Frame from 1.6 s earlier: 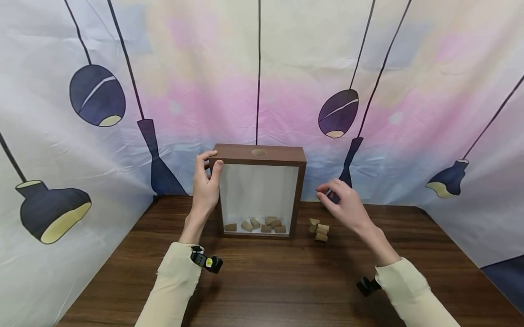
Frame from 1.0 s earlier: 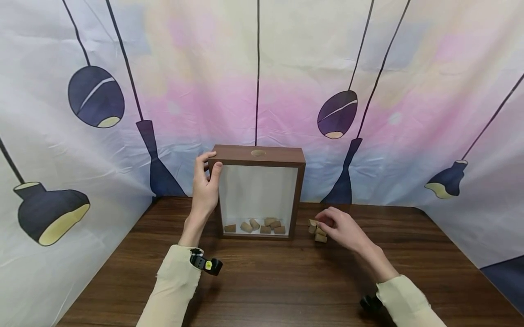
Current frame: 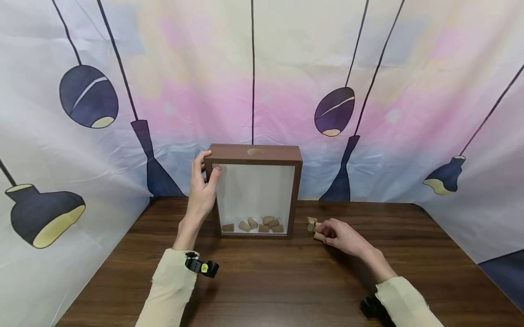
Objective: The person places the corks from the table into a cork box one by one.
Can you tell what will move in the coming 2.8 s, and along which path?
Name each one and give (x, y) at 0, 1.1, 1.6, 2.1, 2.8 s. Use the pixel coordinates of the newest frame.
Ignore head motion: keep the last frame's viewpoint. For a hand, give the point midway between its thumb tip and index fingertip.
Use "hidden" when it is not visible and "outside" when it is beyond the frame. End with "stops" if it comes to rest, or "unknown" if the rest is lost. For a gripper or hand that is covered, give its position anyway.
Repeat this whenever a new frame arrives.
tan wine cork: (319, 236) (316, 219) (314, 189) (317, 162) (285, 141)
right hand: (315, 237) (314, 220) (315, 191) (317, 162) (285, 140)

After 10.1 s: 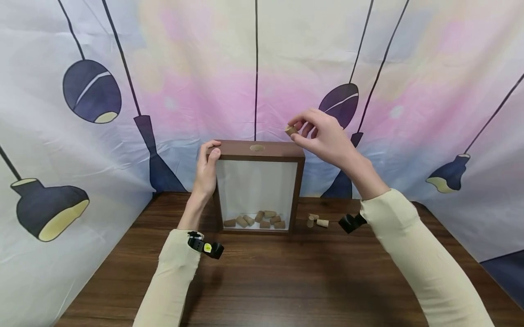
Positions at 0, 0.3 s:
tan wine cork: (291, 131) (275, 131)
right hand: (283, 131) (269, 132)

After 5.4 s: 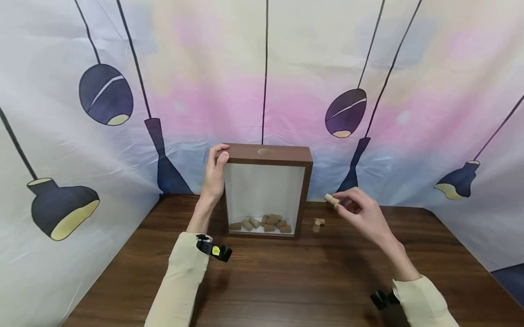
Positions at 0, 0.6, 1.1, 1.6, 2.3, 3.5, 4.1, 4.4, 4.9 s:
pale wine cork: (332, 200) (327, 168) (311, 143) (287, 138) (267, 151) hidden hidden hidden hidden
right hand: (329, 202) (325, 171) (308, 145) (285, 139) (258, 150) (270, 146) (308, 149) (315, 163) (313, 194)

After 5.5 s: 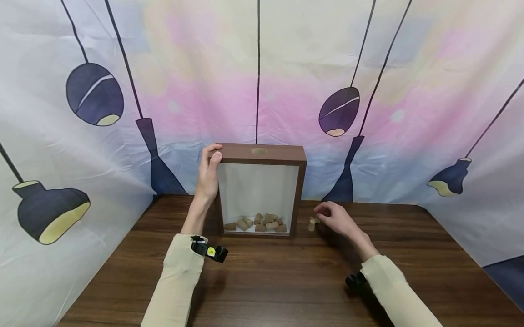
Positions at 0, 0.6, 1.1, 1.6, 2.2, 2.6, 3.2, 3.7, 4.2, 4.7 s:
tan wine cork: (315, 220) (316, 219) (318, 215) (323, 203) (326, 180) (326, 161) (303, 140) (275, 139) (261, 147) (260, 165)
right hand: (311, 214) (309, 220) (313, 215) (317, 204) (322, 180) (322, 162) (300, 140) (270, 139) (257, 146) (256, 147)

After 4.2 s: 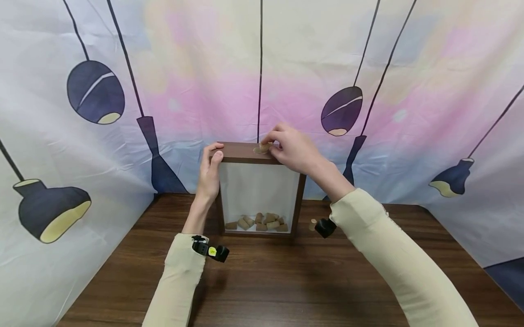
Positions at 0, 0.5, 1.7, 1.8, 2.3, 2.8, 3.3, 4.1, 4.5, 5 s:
tan wine cork: (264, 147) (262, 165) hidden hidden hidden hidden hidden hidden hidden hidden
brown wine cork: (313, 224) (313, 224) (313, 224) (313, 224) (313, 224) (313, 224) (313, 225) (317, 220) (320, 205) (323, 177)
right hand: (259, 146) (258, 146) (310, 165) (311, 170) (310, 194) (307, 215) (307, 221) (311, 216) (317, 201) (320, 173)

